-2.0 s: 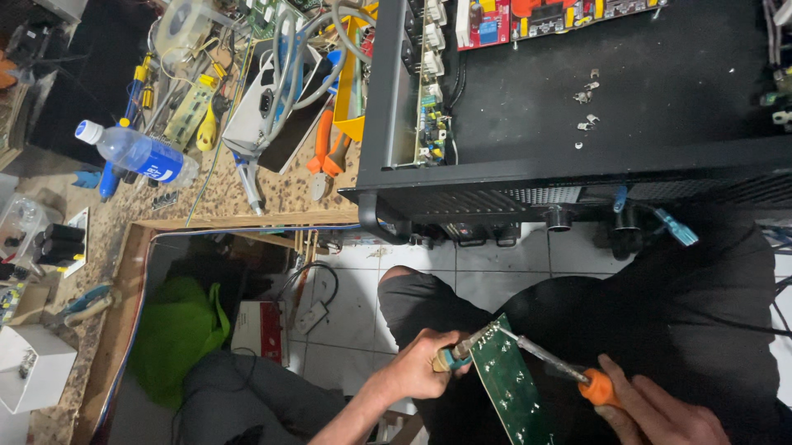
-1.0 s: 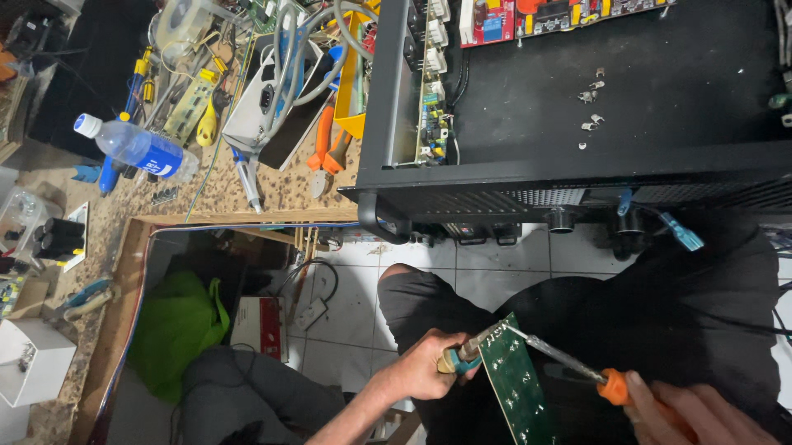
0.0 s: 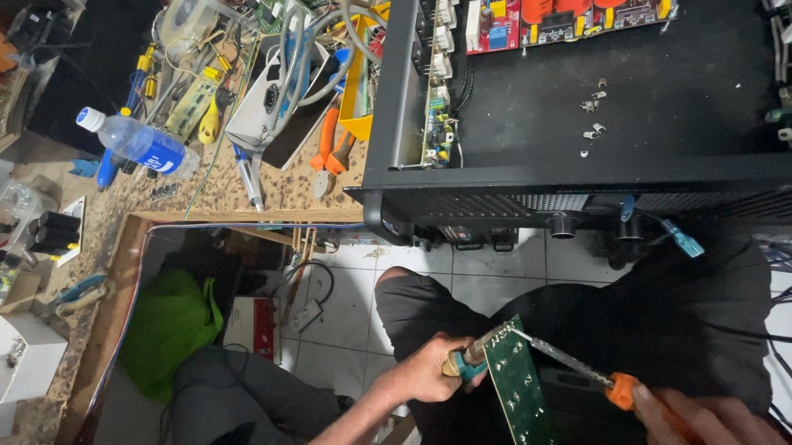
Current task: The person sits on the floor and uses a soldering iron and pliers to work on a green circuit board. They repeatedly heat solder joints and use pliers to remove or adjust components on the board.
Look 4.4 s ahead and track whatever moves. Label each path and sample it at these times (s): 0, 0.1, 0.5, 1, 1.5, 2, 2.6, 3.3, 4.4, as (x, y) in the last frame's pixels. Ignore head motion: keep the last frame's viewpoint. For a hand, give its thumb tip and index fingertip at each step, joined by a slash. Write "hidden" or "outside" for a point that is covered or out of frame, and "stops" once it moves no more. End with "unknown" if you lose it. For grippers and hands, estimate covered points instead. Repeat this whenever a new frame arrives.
orange-handled soldering iron: (611, 384) (613, 384) (613, 384) (616, 384) (624, 388) (614, 400) (610, 396) (610, 398) (613, 381)
left hand: (463, 377)/(472, 381) (458, 374)/(472, 382) (459, 379)/(472, 383) (465, 380)/(475, 382) (466, 383)/(477, 389) (464, 386)/(477, 392) (475, 386)/(479, 395) (471, 388)/(477, 398) (468, 389)/(465, 385)
right hand: (667, 421)/(634, 386) (659, 423)/(636, 384) (668, 425)/(634, 384) (663, 441)/(636, 389) outside/(651, 387) (648, 440)/(646, 393) (644, 420)/(634, 382) (644, 424)/(633, 382) (641, 413)/(635, 365)

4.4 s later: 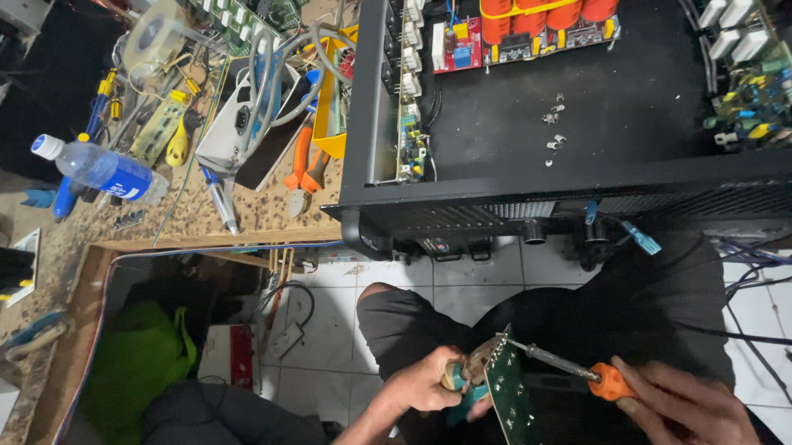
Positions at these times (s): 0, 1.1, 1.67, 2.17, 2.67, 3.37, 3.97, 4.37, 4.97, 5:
green circuit board: (510, 393) (519, 386) (568, 371) (580, 357) (582, 357) (570, 361) (566, 369) (569, 352) (564, 355) (563, 355)
orange-handled soldering iron: (595, 377) (602, 373) (599, 384) (621, 364) (624, 373) (596, 378) (587, 385) (603, 357) (592, 379) (592, 380)
pliers with teal and cream handles: (465, 372) (489, 390) (524, 389) (524, 382) (494, 360) (494, 353) (491, 359) (487, 360) (481, 354) (481, 355)
left hand: (458, 398)/(454, 394) (429, 440)/(497, 427) (433, 442)/(508, 437) (521, 424)/(532, 418) (465, 400)/(503, 392) (462, 392)/(485, 362) (458, 393)/(473, 360) (459, 397)/(471, 384) (452, 393)/(468, 360) (452, 392)/(467, 355)
right hand: (623, 406)/(613, 359) (625, 391)/(619, 357) (578, 412)/(580, 360) (603, 412)/(605, 374) (583, 403)/(552, 364) (562, 406)/(558, 373) (561, 415)/(558, 380) (570, 389)/(550, 361) (578, 404)/(558, 363) (580, 406)/(558, 365)

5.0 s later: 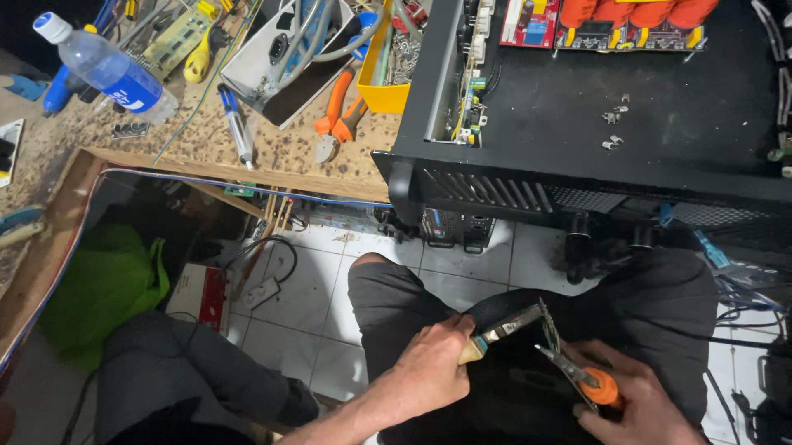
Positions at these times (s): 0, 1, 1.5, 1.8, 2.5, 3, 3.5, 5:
green circuit board: (564, 352) (577, 359) (560, 356) (554, 368) (553, 344) (564, 354) (549, 356) (552, 380)
orange-handled soldering iron: (589, 381) (619, 378) (600, 363) (593, 343) (590, 346) (601, 365) (600, 388) (604, 410)
pliers with teal and cream handles: (488, 337) (478, 343) (455, 342) (439, 369) (448, 332) (458, 341) (461, 345) (462, 363)
left hand: (452, 368)/(473, 336) (432, 367)/(458, 329) (424, 374)/(436, 344) (416, 406)/(421, 359) (403, 364)/(422, 313) (412, 365)/(438, 316) (408, 360)/(442, 325) (424, 381)/(458, 345)
right hand: (572, 403)/(557, 361) (599, 409)/(558, 368) (585, 399)/(573, 349) (591, 399)/(551, 356) (575, 381)/(561, 343) (594, 394)/(547, 364) (594, 402)/(598, 417) (607, 421)/(568, 424)

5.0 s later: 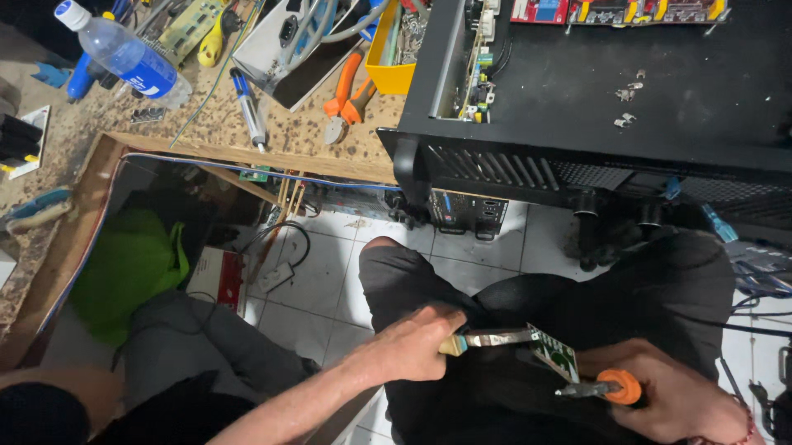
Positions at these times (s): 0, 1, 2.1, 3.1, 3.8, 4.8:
green circuit board: (558, 357) (515, 375) (522, 365) (546, 362) (546, 361) (610, 356)
orange-handled soldering iron: (610, 387) (589, 368) (581, 381) (607, 387) (624, 388) (640, 400)
pliers with teal and cream handles: (469, 341) (458, 321) (481, 321) (512, 334) (517, 335) (579, 338)
left hand: (431, 357)/(465, 324) (447, 324)/(476, 324) (480, 325)/(503, 330) (505, 344)/(528, 345) (530, 344)/(534, 342) (580, 360)/(593, 355)
right hand: (612, 398)/(573, 400) (574, 391)/(585, 335) (606, 408)/(607, 364) (638, 375)/(620, 415) (659, 390)/(653, 399) (666, 399)/(657, 435)

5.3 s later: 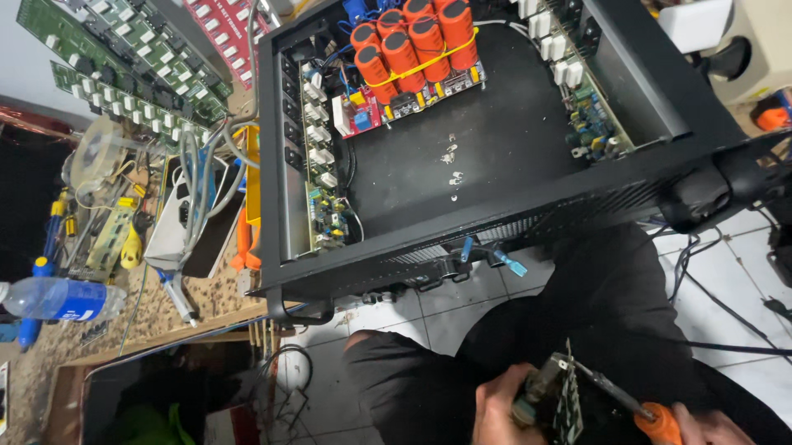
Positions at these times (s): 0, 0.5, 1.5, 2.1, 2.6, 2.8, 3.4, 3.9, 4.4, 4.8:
green circuit board: (568, 402) (546, 402) (497, 397) (465, 405) (467, 418) (471, 411) (476, 423) (478, 415) stops
orange-handled soldering iron: (646, 414) (629, 405) (527, 372) (490, 381) (484, 393) (488, 388) (506, 389) (556, 392) stops
pliers with teal and cream handles: (532, 396) (514, 393) (414, 396) (373, 397) (371, 397) (372, 394) (410, 402) (413, 394) stops
left hand: (546, 398)/(546, 381) (512, 414)/(525, 389) (374, 430)/(411, 378) (325, 426)/(359, 380) (325, 406)/(356, 379) (329, 405)/(357, 375) (387, 428)/(400, 382) (399, 403)/(403, 373) (405, 397)/(405, 368) (405, 395)/(407, 367)
right hand: (658, 435)/(672, 398) (652, 406)/(655, 413) (493, 440)/(474, 370) outside/(436, 400) outside/(431, 410) outside/(443, 388) outside/(449, 390) (580, 411)/(549, 356) (582, 413)/(560, 367) (586, 409)/(565, 363)

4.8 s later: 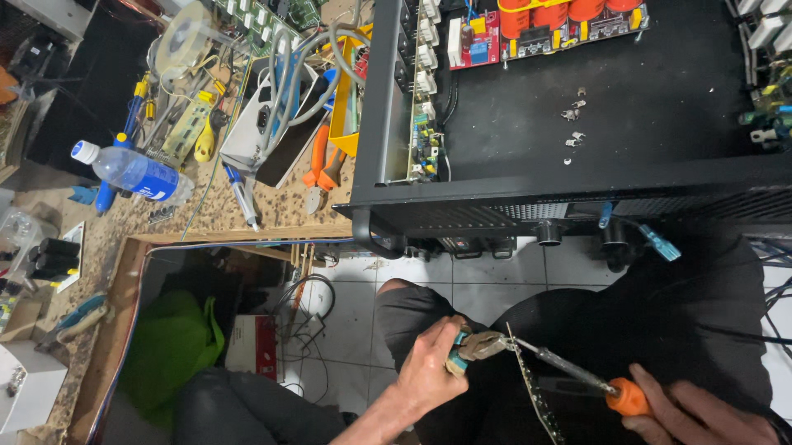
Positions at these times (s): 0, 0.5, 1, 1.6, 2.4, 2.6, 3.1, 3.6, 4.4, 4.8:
green circuit board: (533, 389) (539, 389) (543, 385) (537, 394) (541, 397) (553, 391) (589, 383) (580, 377) (591, 382) (568, 385)
orange-handled soldering iron: (614, 391) (623, 396) (626, 398) (619, 401) (619, 405) (632, 406) (643, 412) (644, 403) (653, 409) (635, 415)
pliers with teal and cream handles: (468, 349) (482, 356) (496, 361) (491, 363) (506, 368) (521, 368) (554, 364) (551, 362) (557, 367) (522, 372)
left hand: (454, 351)/(465, 325) (466, 361)/(483, 332) (488, 371)/(497, 336) (481, 372)/(495, 338) (515, 365)/(519, 351) (528, 366)/(533, 348) (550, 361)/(555, 342) (555, 367)/(563, 349) (559, 384)/(557, 347) (561, 404)/(525, 360)
right hand: (640, 419)/(631, 368) (645, 424)/(639, 377) (654, 444)/(647, 379) (642, 434)/(640, 379) (638, 435)/(634, 381) (651, 440)/(655, 382) outside/(678, 396) (664, 441)/(676, 391) (682, 431)/(673, 411) outside/(660, 396)

